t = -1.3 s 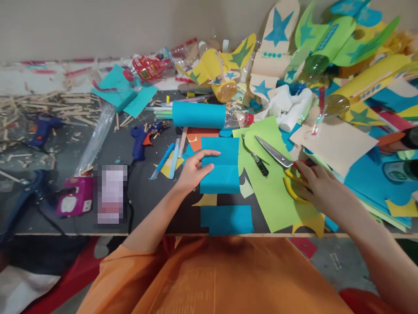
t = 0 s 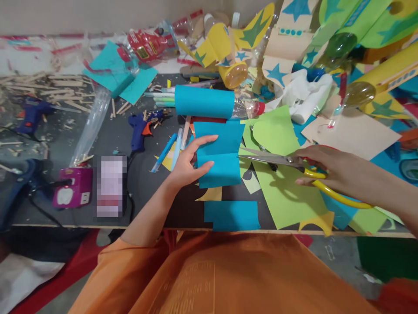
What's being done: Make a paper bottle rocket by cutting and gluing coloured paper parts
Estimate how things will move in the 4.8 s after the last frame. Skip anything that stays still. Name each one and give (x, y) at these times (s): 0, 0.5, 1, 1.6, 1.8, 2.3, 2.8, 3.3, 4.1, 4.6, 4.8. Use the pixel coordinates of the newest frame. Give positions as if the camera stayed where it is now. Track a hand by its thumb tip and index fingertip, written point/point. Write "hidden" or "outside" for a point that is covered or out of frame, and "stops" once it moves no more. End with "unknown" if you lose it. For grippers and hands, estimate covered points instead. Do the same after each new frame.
blue paper piece: (219, 154) (223, 156) (225, 157) (225, 157) (227, 157) (229, 158) (229, 157) (232, 157) (234, 156) (234, 154) (223, 141)
scissors with red and yellow handles: (300, 164) (294, 169) (293, 169) (293, 170) (290, 171) (280, 171) (280, 172) (271, 172) (270, 175) (270, 175) (276, 173)
left hand: (214, 161)/(215, 139) (219, 165)/(219, 141) (223, 167)/(222, 143) (224, 168)/(223, 142) (223, 168)/(224, 143) (224, 171)/(228, 145) (225, 171)/(229, 146) (228, 173)/(232, 150) (230, 174)/(234, 151) (230, 174)/(234, 149) (223, 163)/(223, 138)
right hand: (297, 179)/(287, 161) (289, 182)/(280, 167) (289, 181)/(278, 167) (290, 184)/(281, 169) (287, 184)/(278, 169) (274, 187)/(267, 167) (273, 185)/(268, 170) (262, 185)/(260, 171) (263, 188)/(260, 175) (264, 188)/(259, 174) (270, 185)/(266, 170)

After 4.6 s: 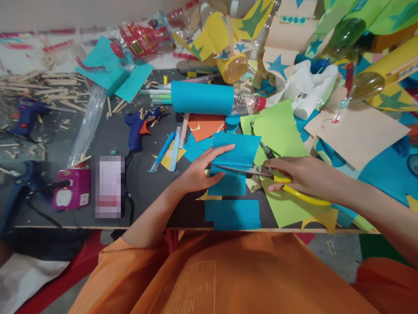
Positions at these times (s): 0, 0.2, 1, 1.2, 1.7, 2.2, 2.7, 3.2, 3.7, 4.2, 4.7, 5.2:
blue paper piece: (234, 153) (222, 139) (203, 134) (207, 142) (207, 142) (218, 150) (220, 160) (220, 168) (216, 163) (214, 161) (204, 148) (222, 157)
scissors with red and yellow handles: (272, 174) (278, 172) (291, 177) (292, 177) (292, 177) (292, 177) (292, 177) (292, 177) (292, 177) (287, 175) (298, 165) (305, 162)
rounded light green paper cutout: (274, 128) (274, 128) (274, 128) (274, 128) (274, 126) (272, 112) (248, 131) (247, 139) (242, 143) (226, 127) (201, 105) (228, 122)
black pen: (266, 150) (266, 150) (266, 150) (266, 150) (266, 150) (266, 150) (266, 150) (266, 150) (266, 150) (261, 139) (267, 139) (280, 131)
left hand: (230, 173)/(234, 147) (222, 162)/(223, 136) (196, 134)/(199, 128) (199, 136)/(195, 122) (201, 135)/(192, 136) (212, 142)/(207, 137) (215, 148)/(211, 147) (220, 150)/(212, 149) (217, 144)/(207, 147) (209, 140)/(198, 142) (194, 133)/(186, 135) (213, 142)/(205, 147)
right hand: (266, 187)/(261, 172) (272, 184)/(267, 168) (296, 184)/(283, 171) (294, 162)/(288, 159) (270, 135)/(282, 136) (257, 127)/(267, 135) (233, 149)/(243, 148) (232, 158)/(233, 154) (232, 160)/(236, 155) (251, 172)/(252, 169) (274, 156)/(269, 154) (232, 157)/(231, 144)

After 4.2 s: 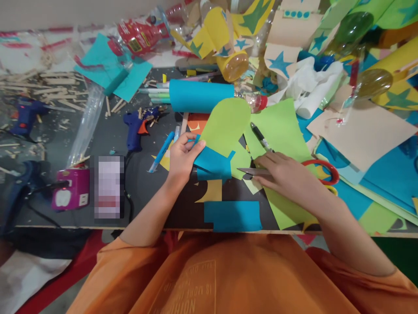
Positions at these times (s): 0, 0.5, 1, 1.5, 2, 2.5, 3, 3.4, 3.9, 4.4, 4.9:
blue paper piece: (213, 161) (203, 149) (222, 158) (241, 150) (237, 157) (233, 161) stops
scissors with red and yellow handles: (289, 176) (299, 166) (307, 163) stops
rounded light green paper cutout: (225, 126) (199, 105) (227, 122) (205, 120) stops
black pen: (262, 140) (268, 139) (281, 131) stops
left hand: (209, 140)/(197, 142) (192, 133)/(184, 135) (212, 143)/(205, 147) (190, 136)/(185, 125) (235, 148)/(237, 145) (227, 148)/(231, 152) (232, 154)/(232, 154) (233, 156)/(235, 156) (237, 159)/(237, 160) stops
right hand: (251, 173)/(252, 169) (275, 156)/(270, 154) (232, 158)/(231, 144) (249, 150)/(251, 140) (245, 148)/(243, 147) (243, 152)/(237, 151) (244, 153)/(238, 155) (235, 159)/(234, 159) (242, 158)/(235, 164) (238, 159)/(234, 160) (236, 159)/(235, 158)

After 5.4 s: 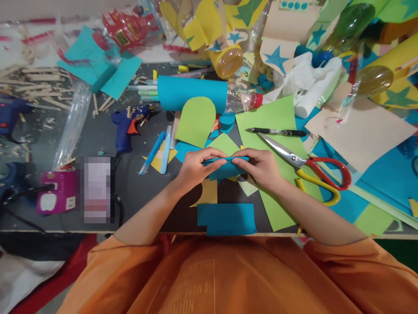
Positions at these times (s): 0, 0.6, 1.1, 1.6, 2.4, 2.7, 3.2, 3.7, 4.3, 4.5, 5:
left hand: (232, 160)/(227, 160) (221, 154)/(224, 153) (219, 154)/(222, 152) (226, 158)/(228, 159) (222, 155)/(223, 155) (221, 152)/(222, 151) (220, 147)/(222, 152) (223, 154)/(227, 157) (225, 158)/(227, 158) stops
right hand: (230, 159)/(229, 164) (233, 154)/(231, 157) (233, 154)/(228, 157) (229, 159)/(228, 162) (233, 156)/(231, 157) (235, 153)/(233, 155) (236, 153)/(233, 154) (231, 157)/(229, 159) stops

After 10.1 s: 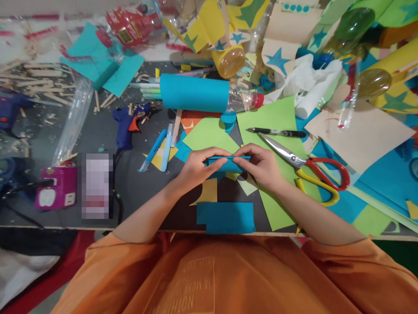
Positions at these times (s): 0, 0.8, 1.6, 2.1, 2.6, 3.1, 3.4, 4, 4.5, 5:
blue paper piece: (229, 163) (229, 161) (229, 160) (229, 159) (224, 157) (224, 168) (225, 167) (232, 161) (240, 152) (248, 140)
dark blue glue gun with orange trigger: (125, 120) (125, 120) (125, 120) (125, 120) (125, 120) (125, 120) (125, 120) (127, 120) (109, 114) (178, 134)
left hand: (230, 158)/(231, 159) (229, 156)/(232, 158) (228, 156)/(231, 156) (228, 156)/(229, 157) (223, 152)/(221, 152) (233, 165)/(229, 156) (234, 165)/(232, 152) (143, 134)/(126, 131) (116, 140)/(103, 124) (187, 147)/(177, 140)
right hand: (231, 158)/(233, 161) (231, 157)/(235, 159) (232, 158)/(235, 158) (232, 159)/(236, 159) (230, 163)/(232, 159) (225, 170)/(226, 172) (223, 172)/(230, 172) (229, 165)/(236, 164) (239, 153)/(242, 154) (248, 140)/(250, 144)

